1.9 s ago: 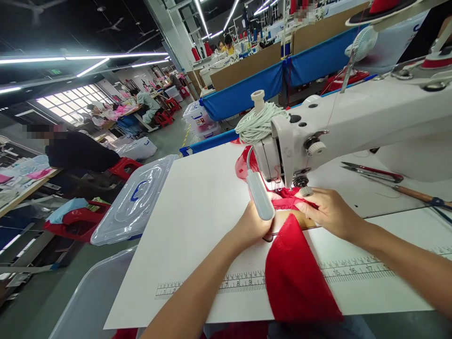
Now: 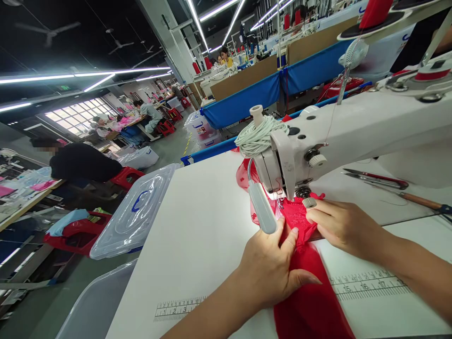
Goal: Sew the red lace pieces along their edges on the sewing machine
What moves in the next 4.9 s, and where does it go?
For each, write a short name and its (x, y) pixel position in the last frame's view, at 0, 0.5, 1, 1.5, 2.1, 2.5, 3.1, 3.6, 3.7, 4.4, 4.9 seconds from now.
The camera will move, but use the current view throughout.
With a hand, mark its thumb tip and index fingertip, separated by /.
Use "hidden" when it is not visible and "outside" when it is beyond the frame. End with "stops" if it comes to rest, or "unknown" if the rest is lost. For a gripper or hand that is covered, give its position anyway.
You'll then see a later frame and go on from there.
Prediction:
red lace piece: (297, 218) (294, 217) (293, 212) (292, 212) (291, 212) (292, 208) (289, 205) (284, 204) (282, 203) (280, 198) (276, 197)
red lace piece: (307, 299) (306, 300) (306, 301) (308, 300) (306, 297) (307, 299) (305, 294) (307, 293) (308, 293) (309, 288) (311, 289)
left hand: (323, 289)/(296, 228) (324, 290)/(293, 227) (321, 276)/(289, 222) (323, 283)/(291, 223) (326, 281)/(288, 221) (333, 294)/(292, 224) (323, 276)/(288, 219) (320, 271)/(284, 214) (324, 275)/(287, 217) (317, 265)/(284, 215) (309, 254)/(284, 222)
right hand: (320, 214)/(322, 231) (322, 213)/(324, 231) (317, 211)/(314, 226) stops

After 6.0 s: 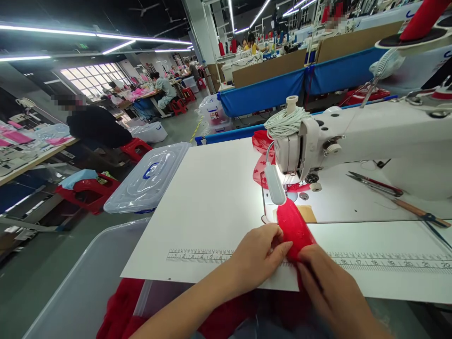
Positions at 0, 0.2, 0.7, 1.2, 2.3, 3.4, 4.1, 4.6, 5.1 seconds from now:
red lace piece: (295, 237) (317, 241) (299, 236) (318, 236) (307, 258) (310, 256) (316, 248) (316, 242) (316, 243)
left hand: (286, 242)/(281, 250) (305, 272)/(310, 260) (326, 264)/(312, 271) (301, 227)/(306, 227) (314, 227)/(296, 226) (287, 219)/(286, 226) (296, 219)/(293, 210) (295, 226)/(288, 201) (294, 225)/(289, 202)
right hand: (303, 263)/(296, 267) (336, 242)/(329, 244) (314, 271)/(305, 271) (332, 217)/(321, 213) (314, 238)/(312, 243) (301, 217)/(287, 214) (311, 216)/(300, 221) (315, 210)/(307, 219) (313, 208)/(306, 216)

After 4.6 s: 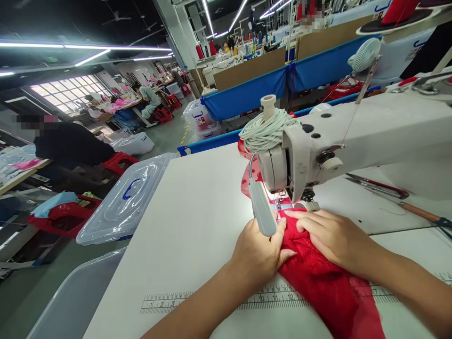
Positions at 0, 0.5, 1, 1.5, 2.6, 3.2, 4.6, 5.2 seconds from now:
red lace piece: (322, 273) (323, 274) (324, 273) (326, 271) (324, 273) (322, 271) (325, 268) (322, 261)
left hand: (295, 252)/(284, 218) (293, 248)/(284, 219) (292, 247)/(284, 217) (292, 244)/(283, 217) (307, 273)/(287, 226) (305, 268)/(287, 222) (312, 281)/(288, 226) (302, 259)/(285, 216)
right hand: (316, 228)/(307, 240) (313, 226)/(306, 237) (312, 226)/(305, 236) (310, 224)/(305, 234) (315, 233)/(296, 234) (315, 226)/(297, 228) (318, 227)/(297, 233) (315, 219)/(298, 224)

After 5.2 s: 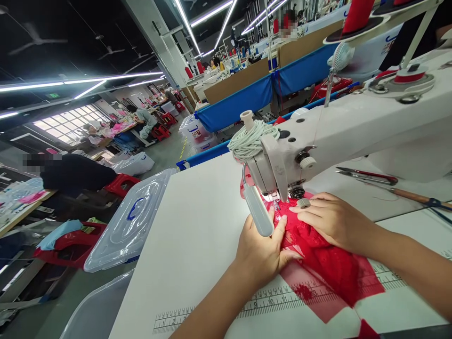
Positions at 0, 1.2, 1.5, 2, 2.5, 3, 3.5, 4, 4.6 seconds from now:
red lace piece: (323, 256) (320, 257) (321, 258) (319, 255) (319, 252) (319, 253) (318, 253) (314, 249) (312, 249)
left hand: (304, 256)/(284, 216) (300, 258)/(282, 225) (303, 262)/(285, 224) (304, 263)/(284, 221) (297, 249)/(284, 236) (311, 272)/(287, 224) (312, 270)/(288, 225) (304, 260)/(284, 219) (306, 269)/(285, 224)
right hand: (312, 215)/(298, 222) (308, 233)/(297, 238) (311, 231)/(300, 239) (313, 222)/(301, 234) (320, 219)/(294, 227) (318, 221)/(292, 228) (318, 219)/(291, 227) (320, 215)/(289, 220) (319, 219)/(296, 228)

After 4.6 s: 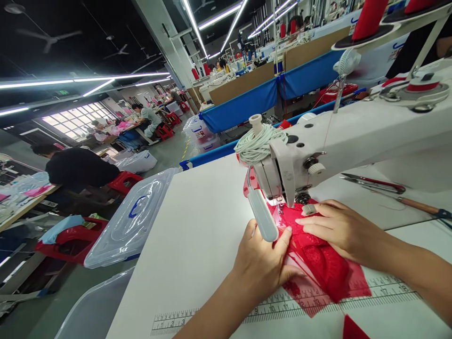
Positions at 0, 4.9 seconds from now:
red lace piece: (316, 256) (307, 245)
left hand: (310, 276)/(288, 230) (323, 290)/(292, 235)
right hand: (324, 225)/(300, 234) (312, 219)/(303, 229)

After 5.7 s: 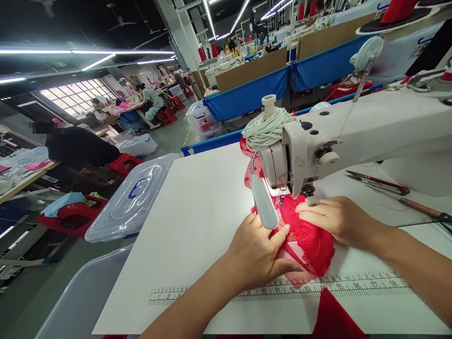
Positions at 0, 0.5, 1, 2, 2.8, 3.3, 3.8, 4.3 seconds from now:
red lace piece: (305, 236) (305, 237) (302, 234) (302, 236) (298, 232) (298, 222) (295, 209) (295, 208)
left hand: (305, 271)/(288, 227) (305, 270)/(288, 225) (301, 260)/(285, 217) (312, 268)/(288, 226) (312, 264)/(288, 226) (277, 228)/(288, 233) (285, 218)/(278, 219) (281, 215)/(276, 223)
right hand: (313, 214)/(299, 220) (312, 211)/(301, 219) (316, 210)/(301, 215) (320, 210)/(312, 223) (324, 218)/(304, 216) (309, 226)/(305, 234) (309, 208)/(313, 217) (313, 207)/(305, 204)

